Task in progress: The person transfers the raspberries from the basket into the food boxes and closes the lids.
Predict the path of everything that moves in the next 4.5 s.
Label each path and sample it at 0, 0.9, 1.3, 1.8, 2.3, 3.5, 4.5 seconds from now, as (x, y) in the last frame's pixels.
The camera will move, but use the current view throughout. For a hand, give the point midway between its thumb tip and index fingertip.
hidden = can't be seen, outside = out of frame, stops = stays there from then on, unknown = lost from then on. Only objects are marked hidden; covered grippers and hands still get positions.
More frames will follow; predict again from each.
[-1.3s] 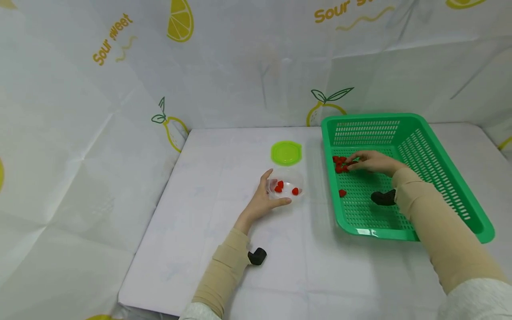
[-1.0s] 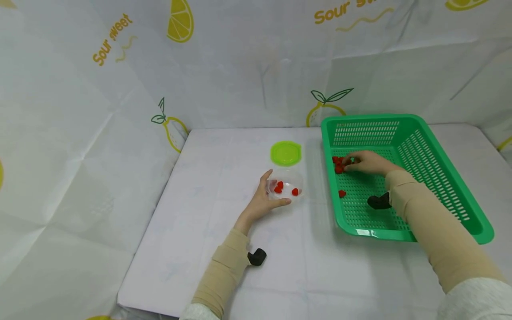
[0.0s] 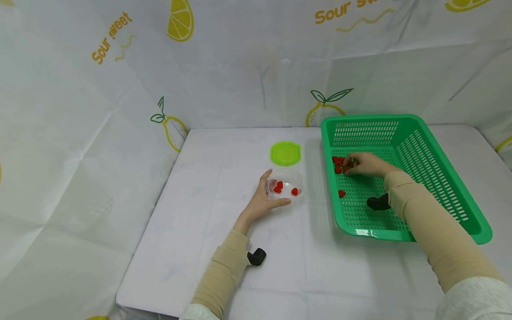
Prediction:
red raspberry: (346, 169) (349, 167) (348, 163) (340, 157) (318, 157) (284, 163) (286, 176)
right hand: (351, 170) (353, 170) (353, 165) (345, 157) (324, 158) (289, 164) (292, 177)

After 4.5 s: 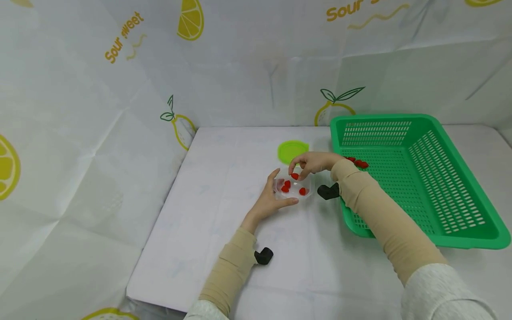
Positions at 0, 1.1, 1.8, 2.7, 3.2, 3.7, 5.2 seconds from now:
right hand: (300, 176) (303, 178) (302, 172) (336, 150) (364, 151) (374, 159) (371, 166)

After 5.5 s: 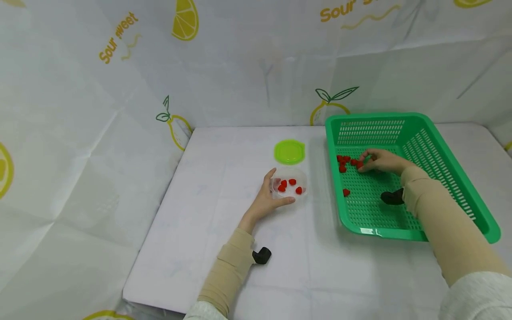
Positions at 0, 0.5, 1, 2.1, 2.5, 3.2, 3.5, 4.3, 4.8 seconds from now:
red raspberry: (359, 164) (358, 163) (357, 155) (350, 148) (340, 147) (323, 146) (315, 146) (304, 155) (301, 168)
right hand: (366, 166) (366, 164) (364, 156) (358, 149) (349, 147) (333, 146) (324, 146) (311, 155) (307, 168)

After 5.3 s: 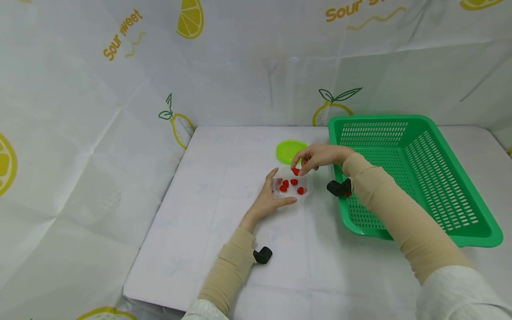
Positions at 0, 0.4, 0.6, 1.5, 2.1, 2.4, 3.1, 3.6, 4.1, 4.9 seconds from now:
red raspberry: (296, 172) (296, 176) (297, 178) (297, 180) stops
right hand: (302, 172) (302, 176) (303, 178) (303, 180) (304, 180) (304, 180) (303, 182) (300, 177) (307, 162) (350, 161)

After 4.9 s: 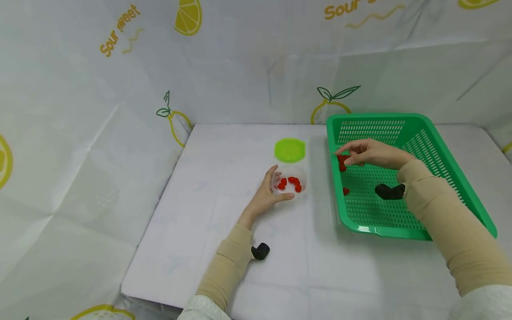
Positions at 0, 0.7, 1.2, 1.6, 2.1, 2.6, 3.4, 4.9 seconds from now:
red raspberry: (346, 191) (346, 191) (346, 191) (346, 191) (346, 191) (346, 189) (355, 184) (342, 160)
right hand: (348, 159) (354, 177) (352, 187) (353, 189) (354, 192) (355, 191) (365, 185) (354, 161)

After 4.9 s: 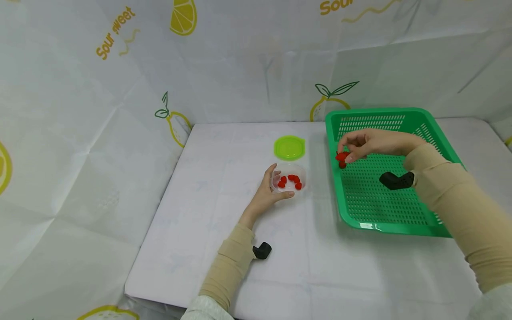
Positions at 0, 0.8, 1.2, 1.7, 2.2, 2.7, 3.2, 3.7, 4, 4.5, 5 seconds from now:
red raspberry: (341, 157) (311, 156) (293, 162) (287, 168) (286, 175) (288, 177) (288, 176) (287, 177) (289, 178) (293, 188) (293, 188)
right hand: (352, 158) (319, 156) (301, 161) (294, 168) (294, 175) stops

